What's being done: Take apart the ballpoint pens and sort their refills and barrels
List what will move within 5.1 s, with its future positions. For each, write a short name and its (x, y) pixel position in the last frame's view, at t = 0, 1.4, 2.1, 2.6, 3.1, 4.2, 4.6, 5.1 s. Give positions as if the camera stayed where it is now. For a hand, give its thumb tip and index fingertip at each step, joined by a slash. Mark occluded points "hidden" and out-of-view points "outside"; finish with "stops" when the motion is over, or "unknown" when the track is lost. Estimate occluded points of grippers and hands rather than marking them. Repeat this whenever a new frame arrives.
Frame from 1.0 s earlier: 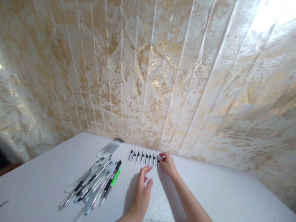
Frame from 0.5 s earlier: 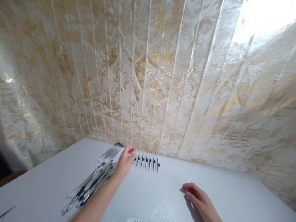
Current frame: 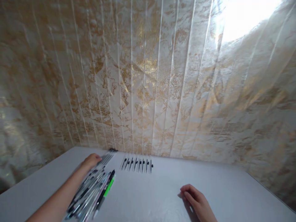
clear pen barrel: hidden (161, 196) (163, 195) (158, 191) (161, 194) (161, 189) (164, 197) (157, 166)
black ink refill: hidden (160, 197) (162, 195) (157, 192) (161, 194) (186, 191) (166, 196) (158, 169)
right hand: (183, 191)/(182, 193) (172, 187)/(178, 204) (174, 185)/(180, 202) (177, 183)/(179, 196) (168, 189)/(165, 191) (194, 171)/(192, 178) (167, 184)/(164, 189) (156, 161)/(157, 162)

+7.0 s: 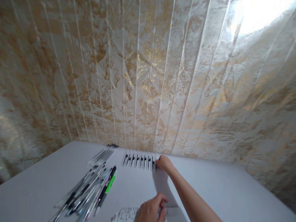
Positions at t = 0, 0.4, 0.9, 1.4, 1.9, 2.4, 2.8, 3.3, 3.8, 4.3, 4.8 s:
small black pen end cap: hidden hidden hidden hidden hidden (158, 174) (158, 174) (161, 169) (158, 167) (157, 163) (158, 162)
left hand: (160, 211)/(167, 203) (161, 211)/(167, 203) (159, 202)/(162, 191) (151, 184)/(151, 176) (155, 193)/(155, 181) (154, 194)/(155, 182) (154, 194)/(155, 182) (153, 194)/(154, 182) (153, 194)/(154, 181) (153, 194)/(154, 182) (119, 154)/(121, 148)

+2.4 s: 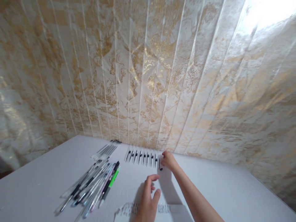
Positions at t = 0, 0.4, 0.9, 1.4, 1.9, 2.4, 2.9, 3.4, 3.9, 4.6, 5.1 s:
small black pen end cap: (161, 169) (161, 169) (164, 166) (161, 164) (161, 160) stops
clear pen barrel: hidden hidden hidden hidden hidden hidden hidden (164, 185) (165, 192) (163, 192) (162, 191)
black ink refill: hidden hidden hidden hidden hidden hidden hidden (162, 186) (164, 192) (161, 192) (160, 192)
small black pen end cap: hidden hidden hidden hidden hidden hidden hidden (174, 184) (173, 190) (174, 192) hidden
left hand: (158, 191)/(158, 179) (157, 191)/(158, 179) (156, 191)/(157, 179) (156, 190)/(156, 178) (156, 190)/(157, 178) (123, 149)/(124, 144) (105, 147)/(103, 146) (154, 188)/(157, 190) (154, 190)/(155, 198) (155, 195)/(159, 195) (155, 193)/(156, 195)
right hand: (161, 160)/(161, 156) (167, 164)/(162, 159) (166, 165)/(164, 166) (165, 167)/(161, 161) (165, 162)/(161, 156) (184, 185)/(183, 183) (189, 186)/(188, 186) (172, 185)/(174, 196) (174, 186)/(179, 199) (174, 185)/(179, 201) (174, 188)/(176, 198)

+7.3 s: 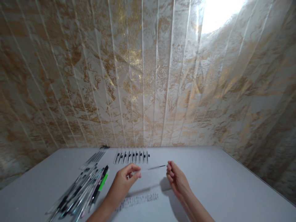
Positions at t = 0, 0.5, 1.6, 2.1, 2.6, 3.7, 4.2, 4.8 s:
clear pen barrel: (138, 171) (153, 176) (154, 154) (151, 157) (150, 155) (149, 155) (148, 154) (149, 156)
black ink refill: (158, 166) (154, 177) (155, 157) (153, 159) (152, 158) (151, 155) (149, 154) (150, 157)
left hand: (139, 171)/(138, 171) (152, 182)/(156, 191) unknown
right hand: (173, 161)/(170, 163) (162, 160)/(165, 168) (153, 152)/(154, 152) (149, 154)/(150, 152) (151, 151)/(150, 151) (154, 152)/(152, 151) (158, 156)/(153, 154) (156, 158)/(151, 154)

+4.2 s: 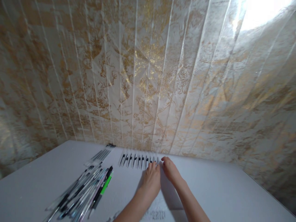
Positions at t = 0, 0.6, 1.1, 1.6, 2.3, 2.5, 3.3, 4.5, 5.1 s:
clear pen barrel: hidden hidden hidden (111, 145) (161, 192) (161, 192) (159, 191) (154, 190) (160, 189)
black ink refill: hidden hidden hidden (110, 146) (158, 193) (159, 193) (157, 191) (168, 183) (162, 189)
small black pen end cap: hidden hidden hidden (120, 139) (172, 190) (172, 190) (172, 189) hidden hidden
left hand: (154, 175)/(160, 167) (144, 168)/(147, 164) (102, 151)/(99, 148) (109, 152)/(111, 153) (152, 198)/(154, 200) (152, 196)/(154, 201) (152, 195)/(155, 194) (155, 191)/(155, 201) (166, 197)/(165, 207)
right hand: (166, 165)/(160, 161) (163, 167)/(159, 161) (177, 174)/(175, 171) (181, 174)/(181, 182) (170, 180)/(176, 194) (170, 181)/(176, 194) (169, 181)/(175, 193) (184, 173)/(178, 175) (163, 180)/(161, 185)

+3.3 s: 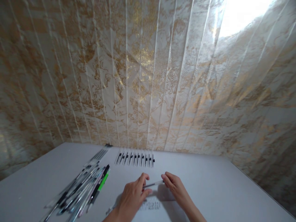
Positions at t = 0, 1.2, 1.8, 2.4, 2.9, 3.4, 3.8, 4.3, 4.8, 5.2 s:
clear pen barrel: (153, 184) (148, 183) (153, 182) (159, 160) (156, 161) stops
black ink refill: (151, 184) (161, 176) (155, 181) (159, 163) (157, 163) stops
small black pen end cap: (164, 181) hidden hidden hidden hidden hidden hidden (158, 161) stops
left hand: (146, 188)/(149, 187) (149, 184)/(149, 192) (158, 188)/(158, 197) (148, 185)/(150, 186) (141, 174)/(142, 171) (139, 174)/(140, 167) (141, 179)/(143, 171) (141, 181)/(143, 172) (142, 181)/(143, 172) (138, 174)/(140, 166)
right hand: (161, 174)/(167, 185) (174, 166)/(170, 168) (155, 172)/(154, 178) (156, 155)/(157, 154) (156, 161)/(153, 162) (157, 162)/(156, 165) (162, 156)/(161, 158) (162, 162)/(159, 155) (161, 159)/(158, 155) (161, 158)/(158, 155)

